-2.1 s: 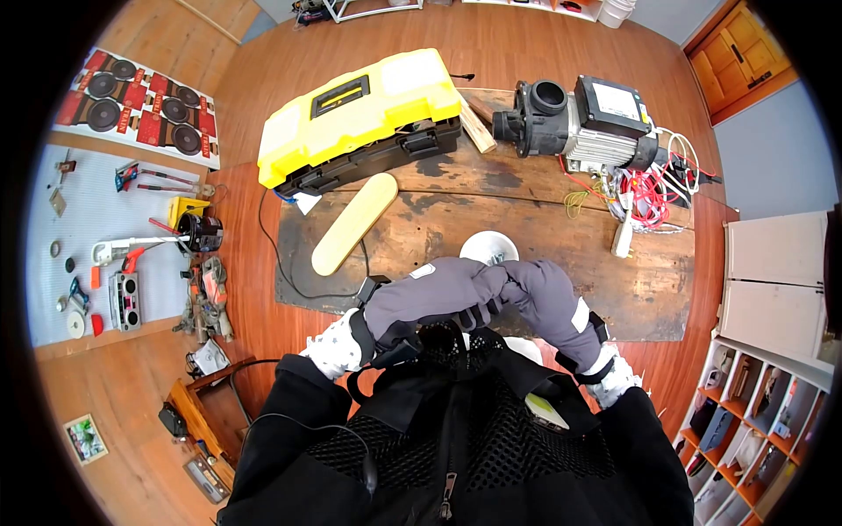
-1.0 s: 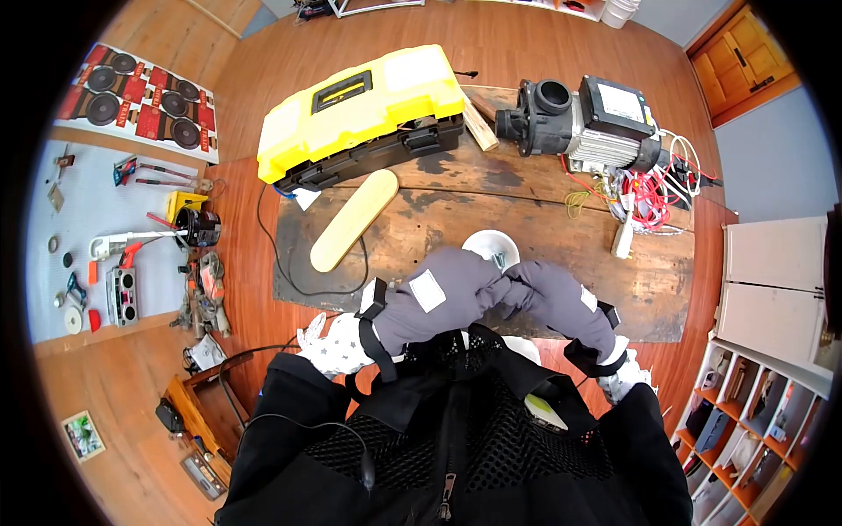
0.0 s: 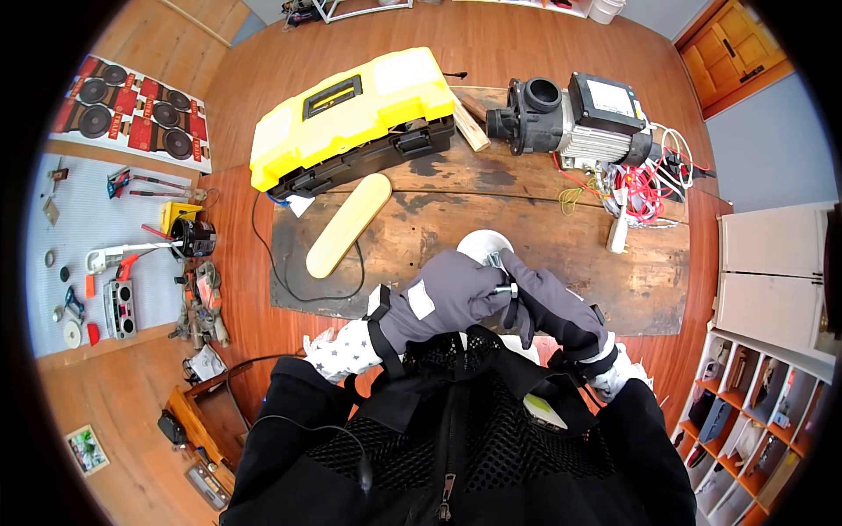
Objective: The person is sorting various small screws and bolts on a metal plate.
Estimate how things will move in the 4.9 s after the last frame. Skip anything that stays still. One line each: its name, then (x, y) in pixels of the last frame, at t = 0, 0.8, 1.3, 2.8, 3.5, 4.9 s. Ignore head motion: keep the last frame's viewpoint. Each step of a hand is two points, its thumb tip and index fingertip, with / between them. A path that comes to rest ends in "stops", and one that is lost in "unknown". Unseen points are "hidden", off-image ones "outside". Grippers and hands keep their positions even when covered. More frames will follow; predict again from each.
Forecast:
silver bolt: (504, 289) hidden hidden (486, 287) hidden (494, 282)
left hand: (496, 299)/(493, 281) (481, 284)/(500, 297) (500, 274)/(488, 274) (481, 260)/(485, 296) (481, 282)/(490, 287) (489, 284)/(488, 263)
right hand: (506, 251)/(503, 304) (499, 300)/(494, 265) (500, 267)/(499, 274) (485, 301)/(493, 262) (489, 289)/(487, 281) (512, 248)/(495, 304)

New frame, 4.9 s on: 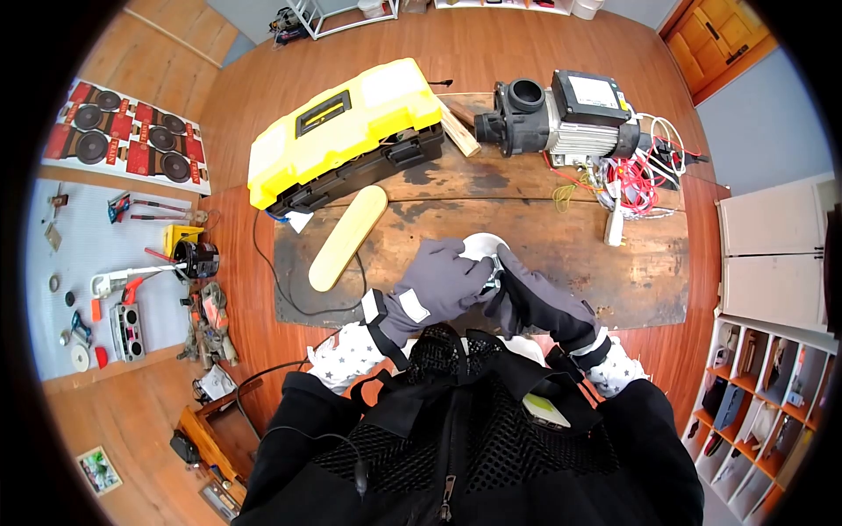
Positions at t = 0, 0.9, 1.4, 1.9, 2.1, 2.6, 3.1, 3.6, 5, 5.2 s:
silver bolt: (491, 283) (481, 284) (487, 273) (488, 273) (488, 273) (489, 272) (489, 272) hidden hidden (484, 262)
left hand: (487, 285)/(484, 265) (501, 282)/(477, 281) (486, 280)/(475, 273) (491, 282)/(477, 277) (484, 278)/(476, 273) (491, 279)/(481, 273) (488, 279)/(471, 272) (489, 276)/(476, 268) (487, 273)/(473, 265) (489, 268)/(468, 265)
right hand: (505, 248)/(494, 305) (489, 250)/(488, 284) (491, 255)/(485, 276) (490, 262)/(483, 271) (491, 266)/(484, 270) (492, 260)/(482, 272) (491, 250)/(483, 273) (490, 252)/(479, 268) (495, 252)/(477, 261) (498, 244)/(485, 255)

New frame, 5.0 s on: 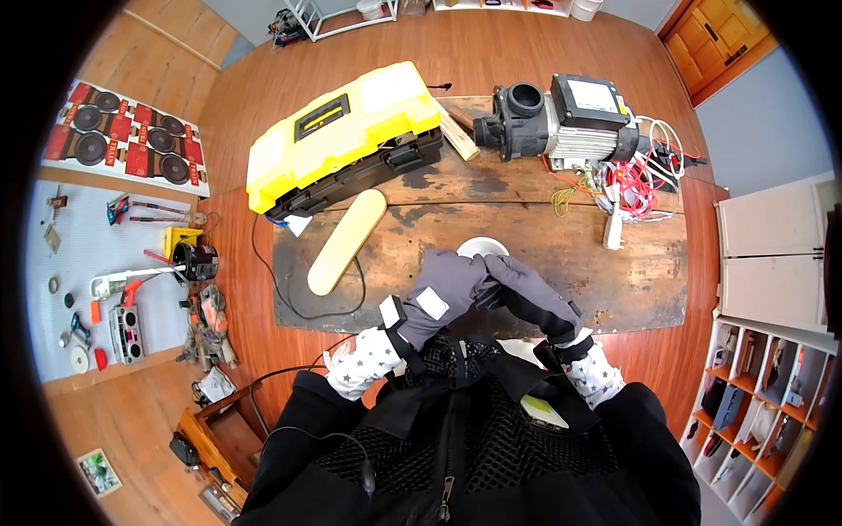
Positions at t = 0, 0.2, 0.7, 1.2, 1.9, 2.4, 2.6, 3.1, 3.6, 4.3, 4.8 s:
small white bowl: (483, 250) (483, 250) (482, 267) (485, 260) (480, 264) (488, 254) (484, 247) (487, 255) stops
left hand: (486, 278)/(472, 270) (488, 273)/(467, 270) (460, 258)/(443, 270) (468, 255)/(459, 285) (460, 260)/(454, 286) (462, 253)/(458, 276) (464, 245)/(462, 268) (465, 260)/(457, 281) (460, 256)/(456, 276) (465, 249)/(463, 271) (456, 257)/(446, 264)
right hand: (494, 257)/(476, 266) (497, 249)/(483, 260) (503, 259)/(506, 262) (507, 255)/(506, 240) (504, 256)/(504, 238) (513, 246)/(516, 227) (512, 241)/(511, 226) (513, 245)/(514, 225) (506, 246)/(504, 233) (508, 244)/(507, 233) (517, 255)/(521, 244)

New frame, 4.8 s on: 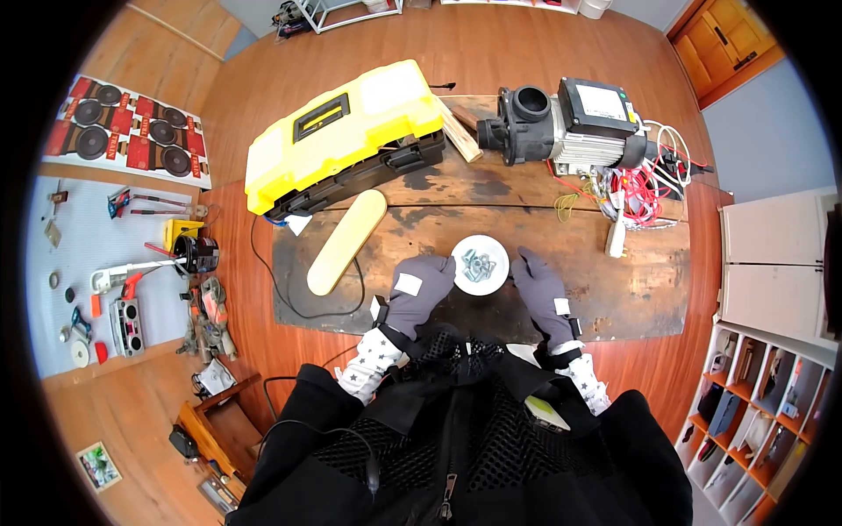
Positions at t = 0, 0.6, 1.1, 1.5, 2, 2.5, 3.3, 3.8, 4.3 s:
left hand: (455, 262)/(446, 268) (486, 294)/(492, 266) (483, 284)/(485, 269) (479, 285)/(481, 268) (468, 269)/(475, 256) (467, 271)/(477, 258) (475, 291)/(485, 269) (479, 294)/(476, 283) (482, 300)/(477, 288)
right hand: (517, 262)/(522, 250) (506, 290)/(505, 275) (493, 293)/(492, 277) (498, 289)/(496, 268) (484, 269)/(485, 269) (464, 298)/(473, 284) (490, 293)/(490, 289) (514, 271)/(505, 265) (506, 274)/(499, 269)

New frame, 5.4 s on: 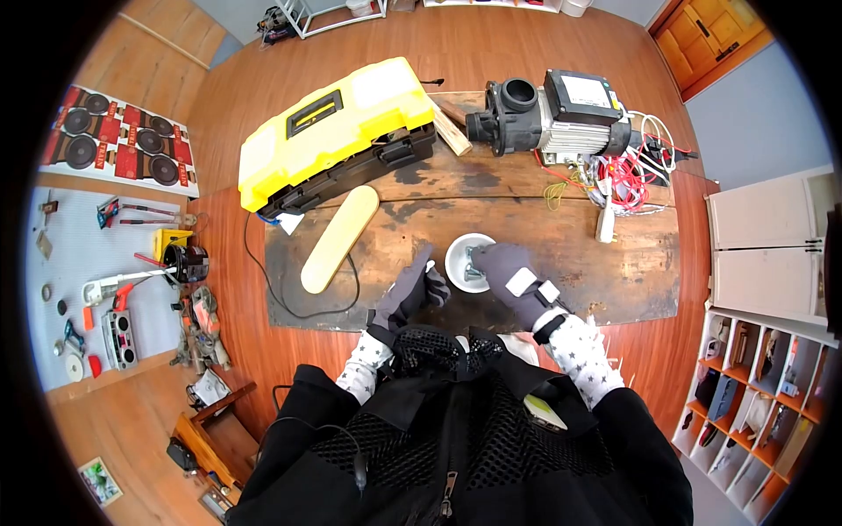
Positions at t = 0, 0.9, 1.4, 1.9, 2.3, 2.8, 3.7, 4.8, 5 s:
silver bolt: (430, 266) (437, 278) (407, 263) (412, 258) (425, 264) (423, 268) (451, 274) (458, 256) (458, 258)
small silver hex nut: hidden hidden hidden hidden hidden hidden (476, 263) (459, 255) (460, 257)
left hand: (427, 241)/(434, 271) (431, 256)/(441, 278) (402, 242)/(407, 263) (403, 235)/(413, 260) (414, 243)/(434, 271) (416, 246)/(430, 267) (449, 243)/(448, 269) (451, 231)/(455, 261) (453, 239)/(463, 265)
right hand: (482, 259)/(481, 254) (469, 265)/(469, 258) (479, 266)/(475, 255) (466, 263)/(471, 264) (448, 280)/(471, 278) (466, 223)/(471, 259) (488, 247)/(462, 242) (467, 259)/(463, 241) (465, 261)/(459, 244)

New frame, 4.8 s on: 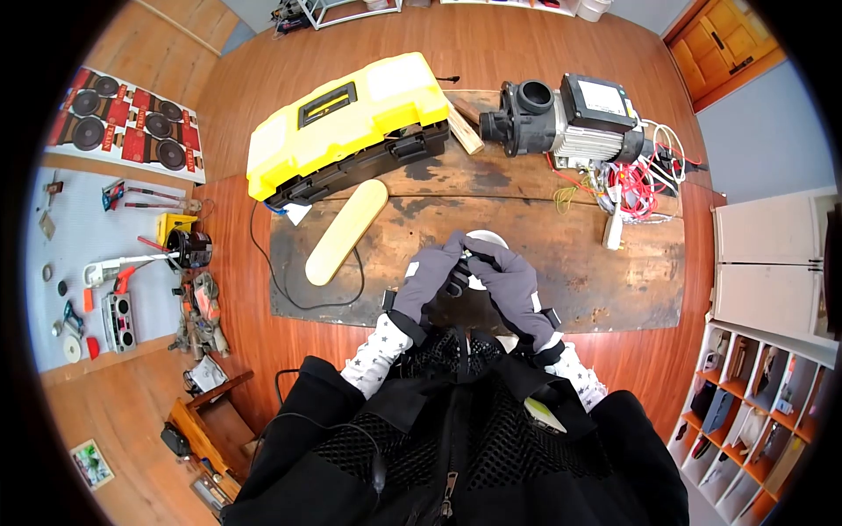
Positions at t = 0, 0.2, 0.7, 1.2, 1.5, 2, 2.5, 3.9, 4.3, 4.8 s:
small silver hex nut: (467, 254) (468, 257) (469, 263) (471, 271) (470, 264) (470, 254) (480, 249) hidden hidden hidden
left hand: (460, 229)/(462, 259) (462, 237)/(470, 264) (465, 258)/(476, 269) (458, 253)/(479, 282) (466, 253)/(476, 286) (461, 230)/(480, 257) (467, 221)/(482, 245) (481, 229)/(491, 247) (481, 233)/(484, 259) (474, 235)/(480, 271)
right hand: (475, 259)/(471, 240) (473, 261)/(468, 243) (463, 269)/(464, 246) (461, 279)/(465, 250) (460, 272)/(465, 249) (469, 264)/(478, 249) (472, 253)/(485, 240) (480, 255)/(480, 242) (476, 258)/(476, 246) (481, 263)/(475, 252)

